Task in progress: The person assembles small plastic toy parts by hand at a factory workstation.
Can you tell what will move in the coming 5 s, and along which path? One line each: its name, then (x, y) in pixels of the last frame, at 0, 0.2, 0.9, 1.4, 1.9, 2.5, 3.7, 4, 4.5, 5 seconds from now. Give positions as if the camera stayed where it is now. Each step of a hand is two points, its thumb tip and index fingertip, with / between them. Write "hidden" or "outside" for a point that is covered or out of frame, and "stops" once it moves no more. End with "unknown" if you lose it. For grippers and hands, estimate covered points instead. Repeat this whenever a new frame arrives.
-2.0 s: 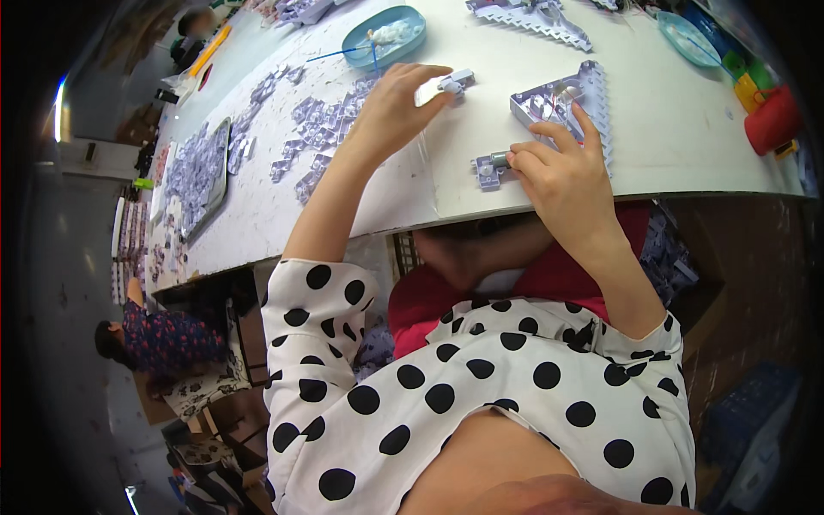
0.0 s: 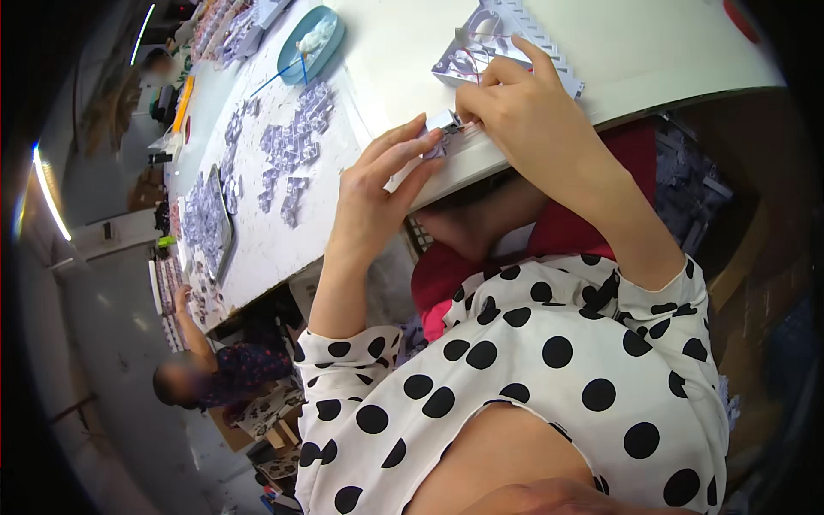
lavender triangular toy housing: (496, 49) (496, 49) (496, 49) (496, 49) (496, 49) (519, 52) (646, 163) (632, 164) hidden hidden
small lavender motor cover: (440, 124) (431, 130) (435, 124) (422, 120) (417, 88) hidden hidden hidden hidden hidden
small lavender gearbox base: (434, 147) (436, 149) (434, 135) (419, 129) (413, 96) hidden hidden hidden hidden hidden
left hand: (433, 168)/(436, 135) (433, 168)/(438, 136) (425, 150)/(422, 113) (423, 133)/(413, 110) (416, 100)/(404, 72) (437, 66)/(461, 31) (399, 86)/(385, 63) (406, 85)/(387, 58) (422, 86)/(396, 51) (418, 89)/(394, 52)
right hand: (480, 111)/(473, 113) (467, 120)/(451, 114) (458, 129)/(445, 110) (449, 108)/(446, 102) (452, 86)/(432, 69) (547, 110)/(563, 87) (645, 192)/(646, 189) (632, 193)/(635, 189) (640, 178)/(651, 174) (647, 171)/(659, 164)

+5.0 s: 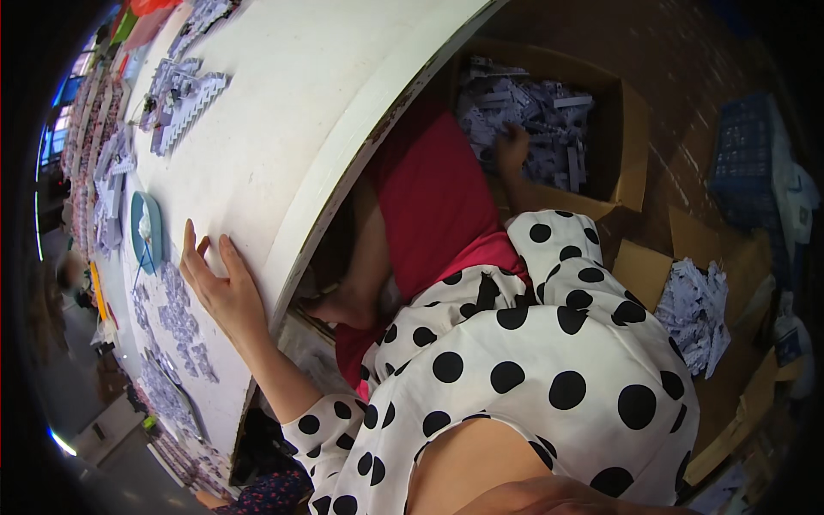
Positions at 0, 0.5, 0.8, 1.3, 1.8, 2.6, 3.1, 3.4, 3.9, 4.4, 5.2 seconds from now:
lavender triangular toy housing: (188, 107) (188, 107) (188, 107) (188, 107) (188, 107) (188, 107) (188, 107) (188, 107) (189, 88) (246, 136) (281, 119)
small round wired speaker: hidden hidden hidden hidden hidden hidden hidden hidden hidden (148, 181) (187, 186)
left hand: (220, 240)/(187, 222) (226, 229)/(192, 209) (222, 240)/(191, 220) (223, 236)/(197, 215) (224, 234)/(200, 213) (224, 236)/(209, 216) (240, 221)/(216, 202) (243, 227)/(217, 210) (250, 219)/(223, 205) (225, 247)/(196, 235) (236, 157)/(226, 159)
right hand: (497, 136)/(505, 122) (502, 149)/(502, 143) (493, 145)/(495, 138) (482, 136)/(489, 131) (485, 125)/(497, 119) (482, 121)/(496, 122) (544, 97)/(554, 88) (328, 72)/(308, 39) (214, 86)/(202, 40) (290, 134)/(254, 71) (329, 114)/(273, 66)

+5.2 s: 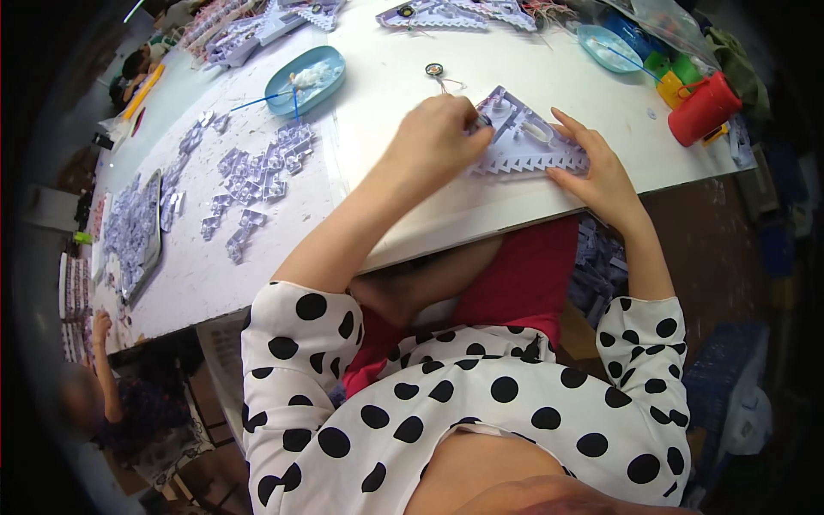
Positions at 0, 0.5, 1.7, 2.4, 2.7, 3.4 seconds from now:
lavender triangular toy housing: (525, 140) (510, 130) stops
small wired motor with blue cap: (483, 124) (401, 164) (420, 198) (417, 199) (417, 199) (424, 202)
left hand: (488, 130)/(467, 119) (404, 173)/(396, 165) (407, 215)/(410, 192) (405, 212)/(408, 188) (407, 212)/(410, 188) (358, 194)/(349, 164)
right hand: (555, 169)/(554, 112) (461, 176)/(451, 153) (427, 210)/(425, 186) (433, 208)/(419, 183) (438, 204)/(420, 181) (438, 210)/(426, 190)

